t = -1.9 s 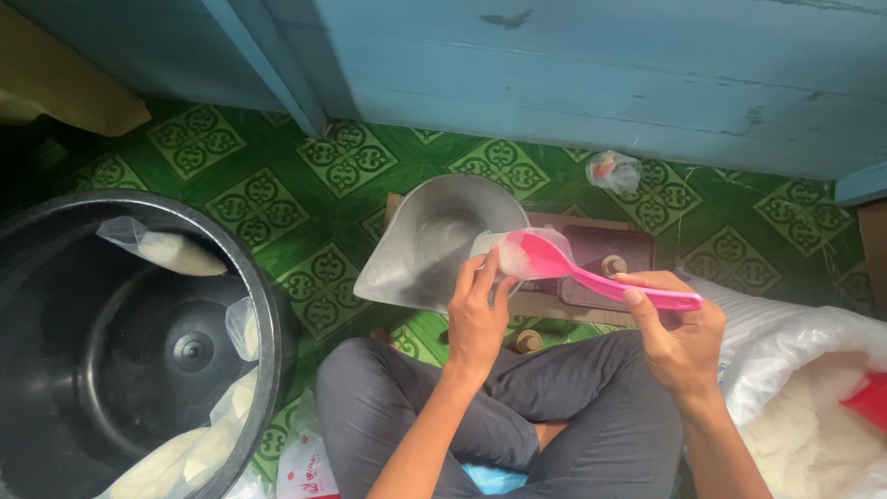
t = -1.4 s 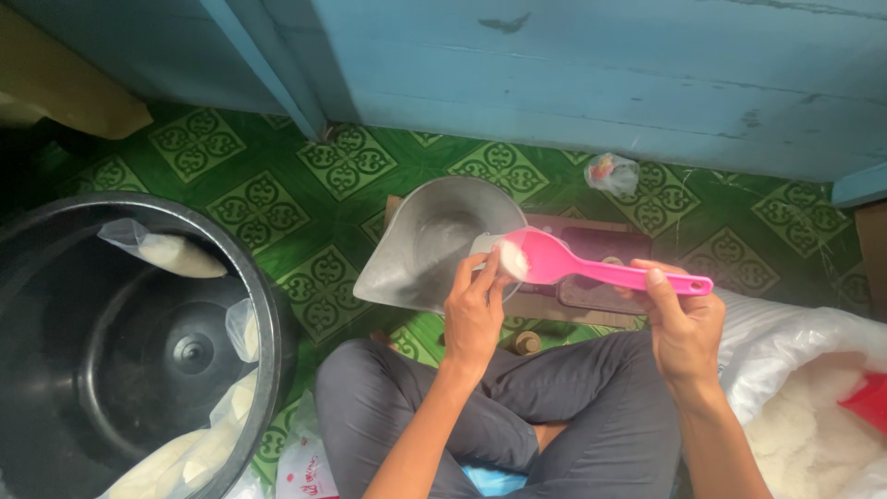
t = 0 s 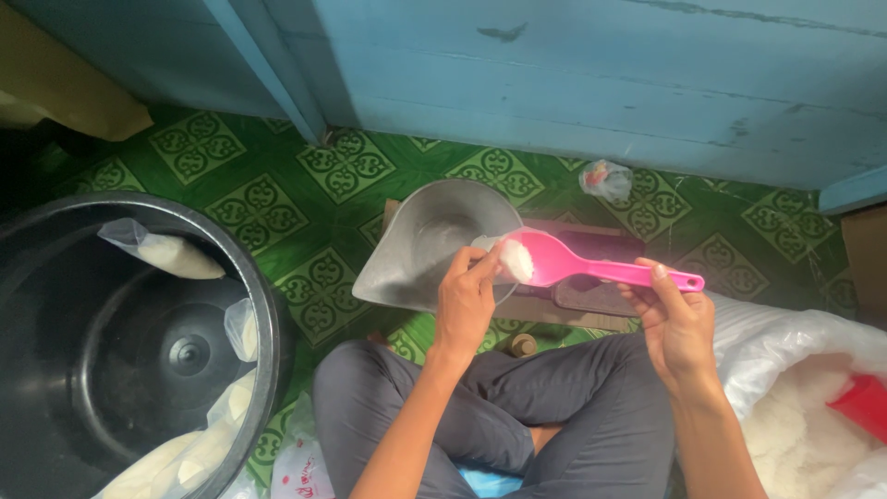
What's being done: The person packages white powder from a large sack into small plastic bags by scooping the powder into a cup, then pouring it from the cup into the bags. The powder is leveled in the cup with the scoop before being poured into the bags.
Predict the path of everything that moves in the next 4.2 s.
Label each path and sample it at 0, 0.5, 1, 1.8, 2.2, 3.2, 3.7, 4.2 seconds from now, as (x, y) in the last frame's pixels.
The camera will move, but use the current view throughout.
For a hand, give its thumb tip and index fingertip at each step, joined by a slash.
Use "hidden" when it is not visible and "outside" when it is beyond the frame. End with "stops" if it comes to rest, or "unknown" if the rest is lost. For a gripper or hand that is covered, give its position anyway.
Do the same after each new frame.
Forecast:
pink plastic spoon: (596, 269) (603, 266) (615, 265) (635, 270) (664, 281) (827, 414) (861, 479) outside
left hand: (493, 268)/(504, 249) (494, 268)/(497, 243) (496, 272)/(497, 247) (476, 303)/(481, 283) (444, 358)/(448, 340) (446, 373)/(454, 362) stops
right hand: (657, 270)/(642, 262) (674, 268)/(655, 260) (685, 270)/(666, 260) (715, 277)/(697, 272) (754, 294)/(734, 287) outside outside outside

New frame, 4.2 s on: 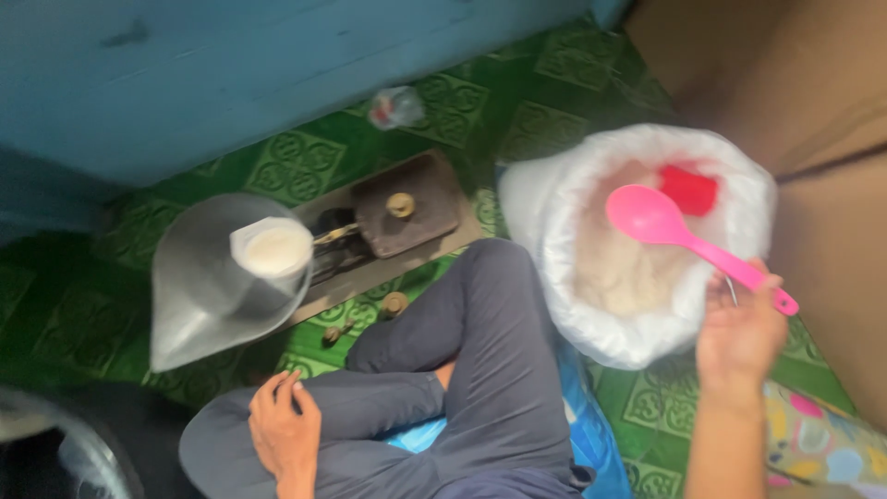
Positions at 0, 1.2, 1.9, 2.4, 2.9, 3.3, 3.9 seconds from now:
pink plastic spoon: (696, 244) (228, 285) (240, 286) (257, 278) (289, 253) (315, 233) (328, 226)
small clear bag of white powder: (273, 248) (273, 248) (273, 255) (272, 257) (274, 257) (266, 261) (259, 266)
left hand: (292, 388)/(296, 374) (245, 320)/(215, 304) (266, 284)/(233, 271) (268, 284)/(235, 271) (273, 285)/(237, 266) (263, 287)/(232, 266) (249, 286)/(231, 264)
right hand: (769, 277)/(753, 266) (240, 307)/(253, 294) (254, 288)/(260, 286) (275, 267)/(276, 266) (316, 230)/(313, 230) (356, 204)/(350, 201) (370, 198)/(364, 195)

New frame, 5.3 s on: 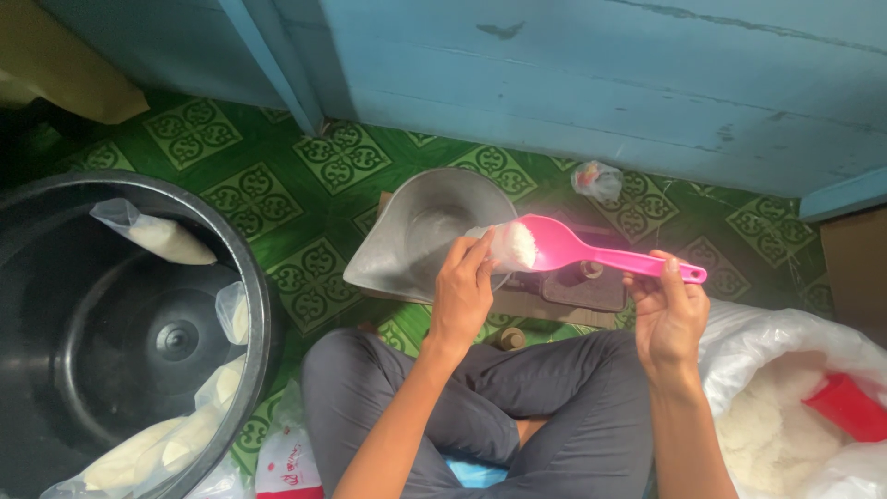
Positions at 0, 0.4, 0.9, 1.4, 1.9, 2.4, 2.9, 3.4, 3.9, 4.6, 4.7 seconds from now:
pink plastic spoon: (599, 255) (604, 257) (602, 258) (604, 258) (602, 259) (602, 262) (605, 261) (620, 266) (644, 278) (745, 351) (777, 375)
left hand: (494, 259)/(493, 232) (509, 276)/(492, 230) (508, 285)/(490, 225) (508, 285)/(488, 226) (508, 286)/(487, 227) (507, 285)/(486, 229) (508, 289)/(485, 233) (506, 307)/(483, 255) (501, 369)/(485, 332) (525, 416)/(520, 379) (543, 421)/(540, 384)
right hand: (673, 261)/(655, 252) (675, 264)/(660, 256) (673, 265)/(656, 257) (678, 265)/(662, 257) (668, 265)/(653, 257) (664, 267)/(648, 260) (679, 269)/(662, 262) (703, 277)/(683, 265) (730, 292)/(711, 287) (845, 391)/(824, 379) (878, 422)/(860, 411)

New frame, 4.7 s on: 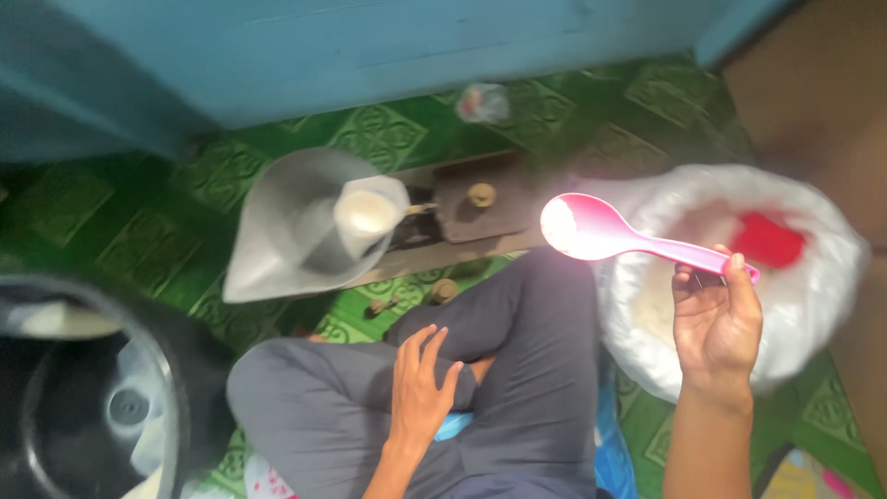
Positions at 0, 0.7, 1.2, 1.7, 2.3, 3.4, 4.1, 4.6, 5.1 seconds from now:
pink plastic spoon: (644, 244) (747, 309) (783, 302) (625, 240) (428, 222) (399, 199) (430, 188) (433, 188) (438, 188)
small clear bag of white powder: (369, 213) (369, 213) (369, 213) (369, 213) (369, 213) (354, 212) stops
left hand: (457, 364)/(444, 331) (522, 358)/(517, 324) (502, 366)/(497, 334) (437, 364)/(426, 337) (364, 282)/(348, 260) (352, 238)/(336, 221) (346, 231)/(338, 213) (357, 232)/(342, 212) (360, 229)/(346, 210)
right hand: (736, 258)/(721, 252) (763, 340)/(757, 334) (846, 347)/(835, 335) (716, 273)/(697, 256) (468, 229)/(473, 222) (441, 171)/(435, 176) (489, 158)/(479, 157) (492, 160)/(482, 159) (497, 160)/(487, 160)

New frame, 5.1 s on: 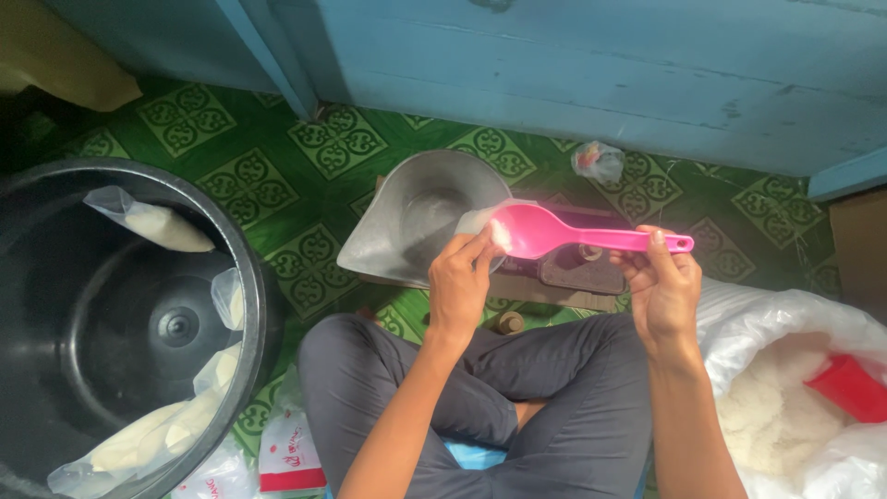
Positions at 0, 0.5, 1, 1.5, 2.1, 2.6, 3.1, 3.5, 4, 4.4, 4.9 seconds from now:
pink plastic spoon: (583, 237) (585, 236) (586, 236) (606, 236) (647, 249) (662, 262) (658, 264) (654, 263) (652, 264) (653, 263) (636, 253)
left hand: (501, 249)/(492, 227) (495, 249)/(492, 226) (491, 249)/(492, 226) (486, 252)/(483, 229) (426, 304)/(417, 284) (423, 313)/(411, 285) stops
right hand: (660, 233)/(643, 228) (661, 234)/(644, 226) (662, 232)/(645, 226) (688, 237)/(668, 229) (740, 262)/(721, 257) (758, 282)/(739, 276) (749, 284)/(732, 279) (744, 282)/(727, 278) (741, 283)/(724, 278) (741, 284)/(725, 279) (721, 275)/(708, 266)

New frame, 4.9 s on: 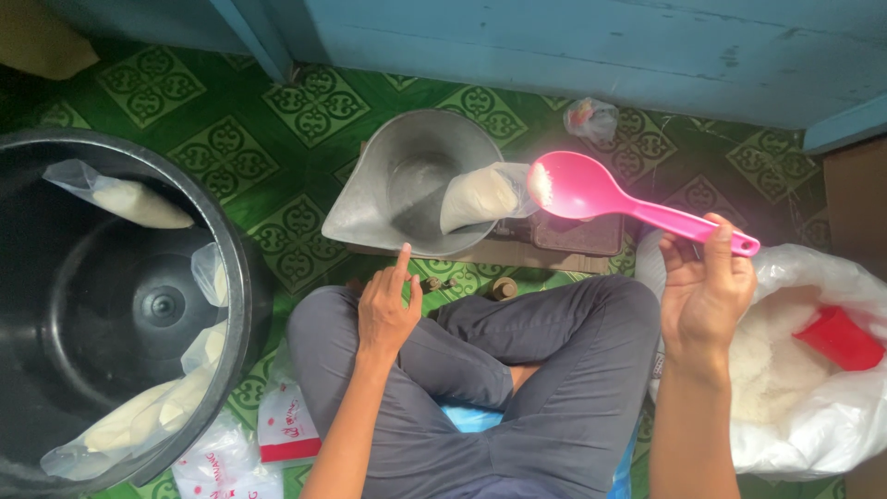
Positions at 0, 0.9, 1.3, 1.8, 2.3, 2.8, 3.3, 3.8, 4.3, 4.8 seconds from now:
pink plastic spoon: (635, 208) (611, 205) (611, 204) (608, 204) (612, 202) (615, 202) (615, 201) (618, 201) (610, 208) (606, 209)
right hand: (724, 227)/(709, 219) (692, 226)/(681, 217) (691, 226)/(679, 217) (686, 226)/(675, 219) (693, 219)/(680, 212) (698, 220)/(684, 214) (699, 222)/(683, 215) (702, 222)/(686, 216) (686, 231)/(678, 223) (681, 231)/(671, 224)

